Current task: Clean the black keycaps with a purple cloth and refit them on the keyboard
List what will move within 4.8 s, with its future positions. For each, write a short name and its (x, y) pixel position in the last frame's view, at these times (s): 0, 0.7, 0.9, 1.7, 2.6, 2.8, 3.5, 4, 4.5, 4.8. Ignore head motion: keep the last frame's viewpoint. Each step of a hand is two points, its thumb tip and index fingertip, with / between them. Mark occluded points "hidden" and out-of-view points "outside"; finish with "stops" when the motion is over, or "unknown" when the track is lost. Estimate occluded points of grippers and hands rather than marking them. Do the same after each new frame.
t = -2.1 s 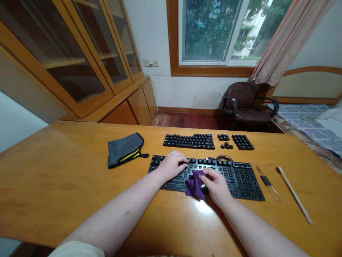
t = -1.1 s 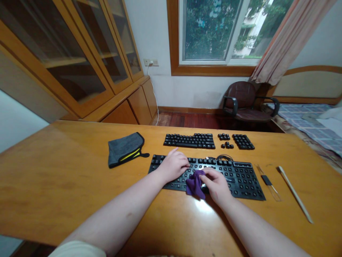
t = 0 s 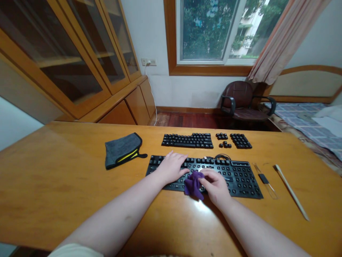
purple cloth: (194, 184) (193, 184) (192, 183) (192, 183) (193, 182) (193, 180) stops
black keyboard: (204, 176) (194, 177) stops
black keycap: hidden hidden hidden (192, 133) (192, 129) (192, 137) (193, 172) (193, 176) stops
left hand: (189, 171)/(189, 157) (179, 168)/(180, 158) (178, 167)/(179, 158) (195, 132)/(193, 133) (193, 129)/(193, 130) (192, 138)/(194, 137) (189, 174)/(191, 171) (192, 178)/(191, 175) stops
right hand: (199, 177)/(198, 180) (202, 175)/(199, 177) (199, 174)/(197, 177) (199, 174)/(197, 177) (199, 174)/(198, 177) (201, 172)/(199, 175) (197, 175)/(195, 172) (196, 179)/(193, 176) stops

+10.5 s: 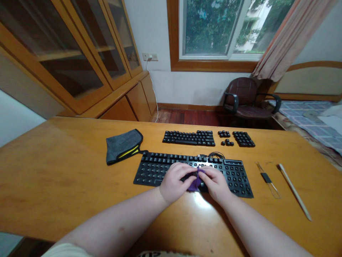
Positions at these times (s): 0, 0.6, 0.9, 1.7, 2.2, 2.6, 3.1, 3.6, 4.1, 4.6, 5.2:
black keycap: (196, 174) (196, 173) (194, 173) (186, 162) (183, 158) (184, 158) (183, 158) (183, 157) (183, 158) hidden hidden
left hand: (194, 178)/(197, 171) (194, 178)/(198, 167) (192, 176)/(198, 170) (186, 166)/(187, 159) (182, 160)/(185, 156) (184, 161)/(183, 158) (183, 160)/(183, 159) (183, 161)/(183, 159) (184, 161)/(184, 160) (185, 164)/(186, 164) (185, 166)/(186, 165)

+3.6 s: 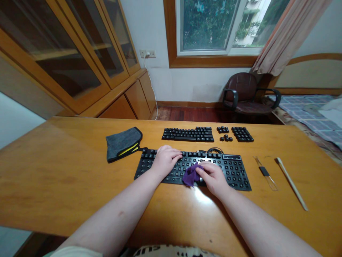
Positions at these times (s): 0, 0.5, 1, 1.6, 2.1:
left hand: (182, 157)/(182, 155) (182, 157)/(183, 156) (184, 160)/(185, 160) (184, 162)/(185, 161) (181, 170)/(182, 158)

